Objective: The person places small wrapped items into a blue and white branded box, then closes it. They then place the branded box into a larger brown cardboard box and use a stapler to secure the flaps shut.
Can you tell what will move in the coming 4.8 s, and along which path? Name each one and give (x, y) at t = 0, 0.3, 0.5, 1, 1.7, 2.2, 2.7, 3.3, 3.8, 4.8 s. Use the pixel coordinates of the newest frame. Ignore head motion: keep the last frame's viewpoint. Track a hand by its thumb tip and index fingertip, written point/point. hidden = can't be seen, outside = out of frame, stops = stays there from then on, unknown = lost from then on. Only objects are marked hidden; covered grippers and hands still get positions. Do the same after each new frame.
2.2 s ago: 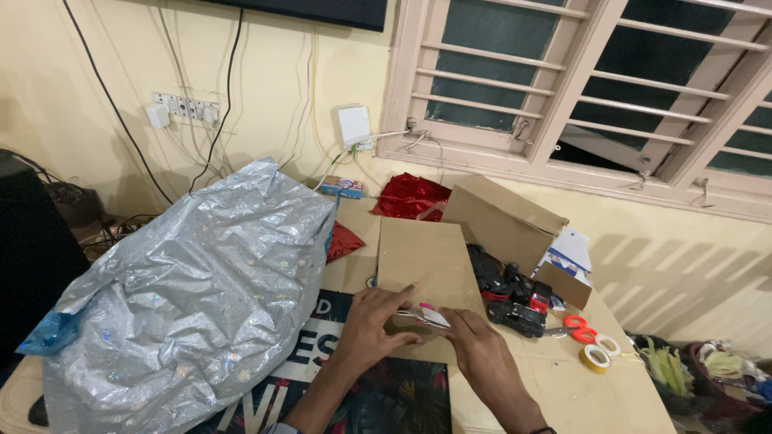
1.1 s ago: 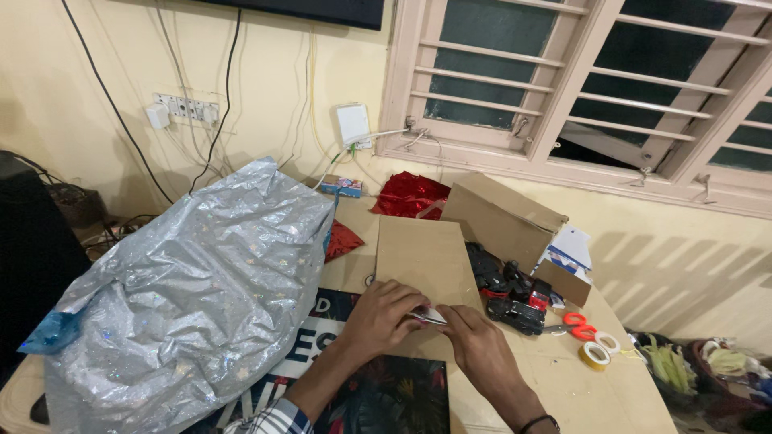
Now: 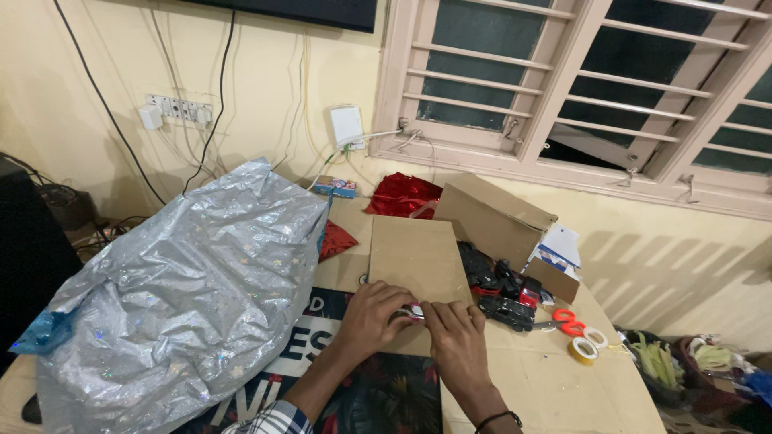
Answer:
small pink stapler: (420, 312) (418, 312) (418, 312) (456, 324) (434, 348) (416, 325) (433, 317) (432, 304) (421, 300) (415, 304)
left hand: (412, 323)/(411, 302) (412, 322)/(408, 307) (413, 321)/(406, 304) (403, 323)/(400, 286) (368, 309)/(364, 285) (382, 312)/(385, 306) (399, 309)/(401, 303) (402, 307)/(398, 306) (403, 308)/(399, 306) (410, 329)/(393, 279)
right hand: (434, 326)/(424, 302) (436, 324)/(424, 303) (431, 323)/(424, 303) (457, 339)/(466, 313) (425, 338)/(423, 326) (422, 329)/(407, 308) (429, 315)/(419, 302) (430, 318)/(434, 289) (427, 315)/(423, 288) (431, 317)/(419, 294)

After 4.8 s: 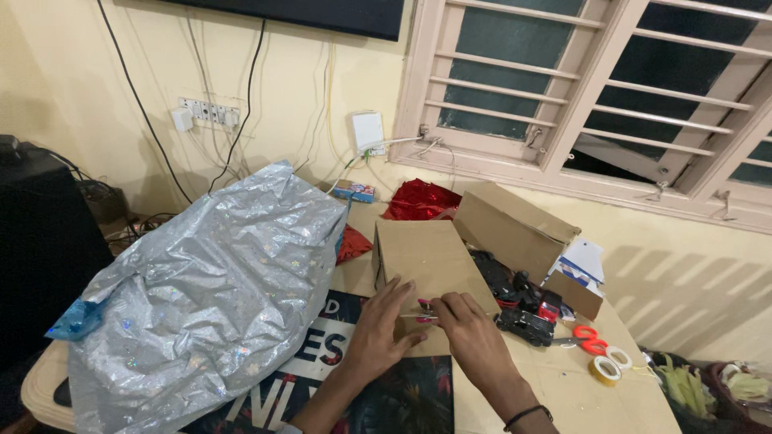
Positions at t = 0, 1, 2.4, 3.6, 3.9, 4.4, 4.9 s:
small pink stapler: (431, 311) (433, 316) (444, 317) (435, 323) (444, 321) (501, 352) (489, 341)
left hand: (425, 336)/(410, 285) (424, 329)/(429, 299) (424, 329)/(427, 320) (433, 330)/(427, 315) (432, 339)/(425, 294) (429, 326)/(429, 322) (400, 315)/(415, 289)
right hand: (446, 326)/(436, 302) (440, 332)/(441, 306) (448, 332)/(444, 307) (454, 333)/(436, 315) (454, 340)/(452, 312) (488, 356)/(490, 345) (471, 334)/(479, 315)

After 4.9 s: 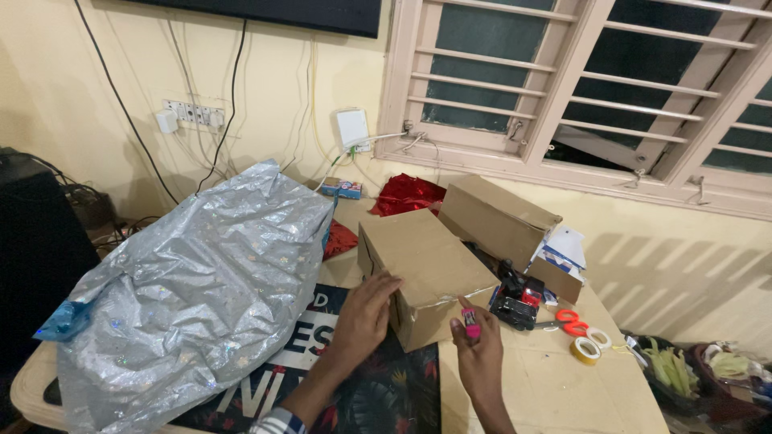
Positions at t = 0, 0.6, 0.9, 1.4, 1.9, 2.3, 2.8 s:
brown cardboard box: (422, 274) (410, 262) stops
small pink stapler: (472, 324) (469, 300) (467, 317) (452, 327) (438, 322) (440, 318) (446, 321)
left hand: (386, 303)/(399, 278) (424, 321)/(422, 290) (430, 314)/(424, 291) (426, 308)/(423, 291) (389, 274)/(391, 267) (384, 301)/(382, 274) (389, 295)/(384, 275)
right hand: (455, 318)/(461, 300) (450, 300)/(458, 271) (450, 311)/(463, 284) (439, 323)/(438, 315) (421, 319)/(428, 319) (427, 315)/(438, 310) (433, 317)/(441, 312)

